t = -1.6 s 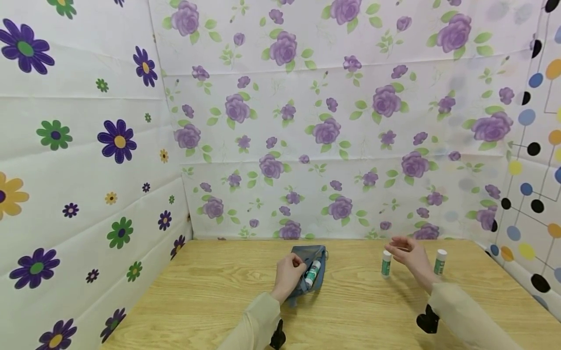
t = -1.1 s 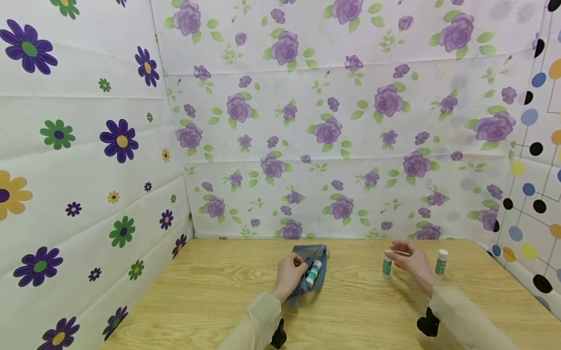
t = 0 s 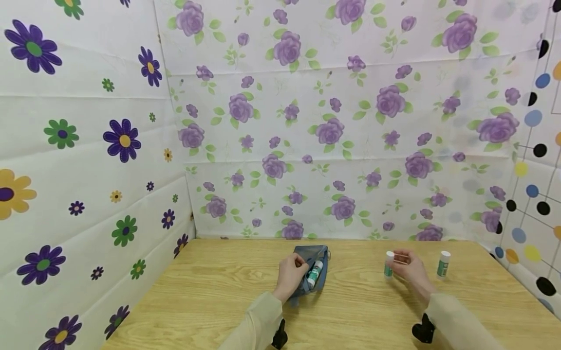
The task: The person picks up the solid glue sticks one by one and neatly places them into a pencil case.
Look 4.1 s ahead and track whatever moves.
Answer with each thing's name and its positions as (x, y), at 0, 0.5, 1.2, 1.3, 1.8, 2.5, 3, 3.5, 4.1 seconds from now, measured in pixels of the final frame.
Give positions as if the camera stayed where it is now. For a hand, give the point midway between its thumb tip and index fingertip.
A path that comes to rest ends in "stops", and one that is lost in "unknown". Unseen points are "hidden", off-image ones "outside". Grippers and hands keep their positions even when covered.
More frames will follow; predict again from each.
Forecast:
green and white glue stick: (388, 264) (388, 265) (389, 265) (389, 264) (382, 260) (373, 260) (367, 261) (359, 260) (350, 261)
right hand: (384, 254) (382, 256) (382, 256) (381, 255) (374, 251) (368, 249) (362, 250) (354, 249) (345, 249)

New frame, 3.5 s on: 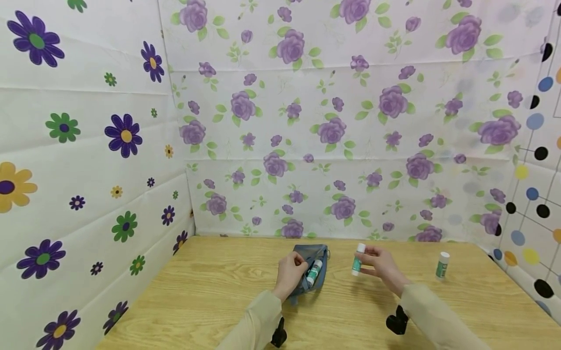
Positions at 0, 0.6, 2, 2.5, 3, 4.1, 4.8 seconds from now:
green and white glue stick: (359, 260) (350, 260) (334, 260) (326, 266) (323, 269) (323, 273) (317, 273)
right hand: (353, 248) (345, 249) (330, 251) (324, 255) (319, 261) (318, 265) (317, 269)

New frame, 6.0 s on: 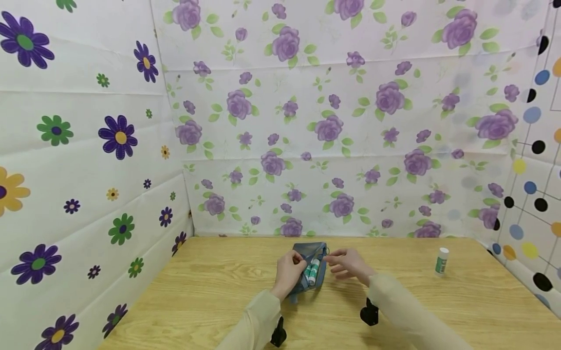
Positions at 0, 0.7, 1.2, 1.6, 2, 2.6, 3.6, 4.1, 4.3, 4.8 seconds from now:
right hand: (323, 254) (344, 245) (358, 244) (373, 246) (396, 242) (421, 242) (444, 248) (444, 249) (444, 249) (440, 249)

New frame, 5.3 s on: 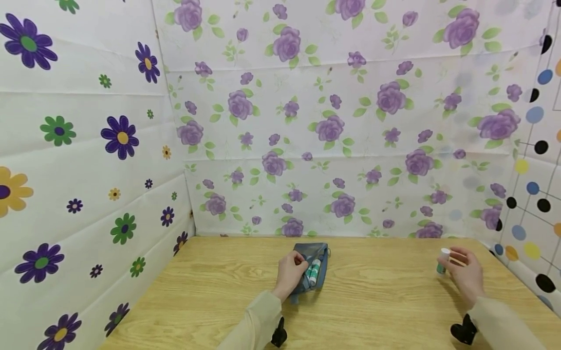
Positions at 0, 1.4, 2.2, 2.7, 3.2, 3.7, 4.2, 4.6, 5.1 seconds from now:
green and white glue stick: (443, 262) (436, 261) (419, 252) (403, 251) (391, 249) (379, 247) (368, 246) (357, 248) (347, 253)
right hand: (434, 250) (429, 253) (413, 244) (398, 243) (387, 241) (374, 239) (364, 237) (355, 238) (345, 242)

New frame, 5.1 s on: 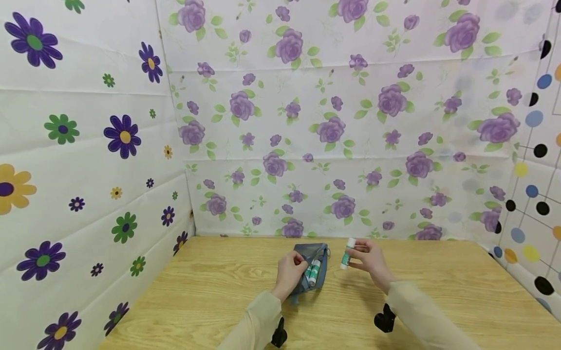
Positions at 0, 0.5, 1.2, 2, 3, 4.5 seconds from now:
green and white glue stick: (347, 254) (340, 257) (327, 264) (323, 271) (317, 272) (316, 272)
right hand: (345, 243) (337, 246) (324, 254) (319, 263) (318, 268) (343, 259)

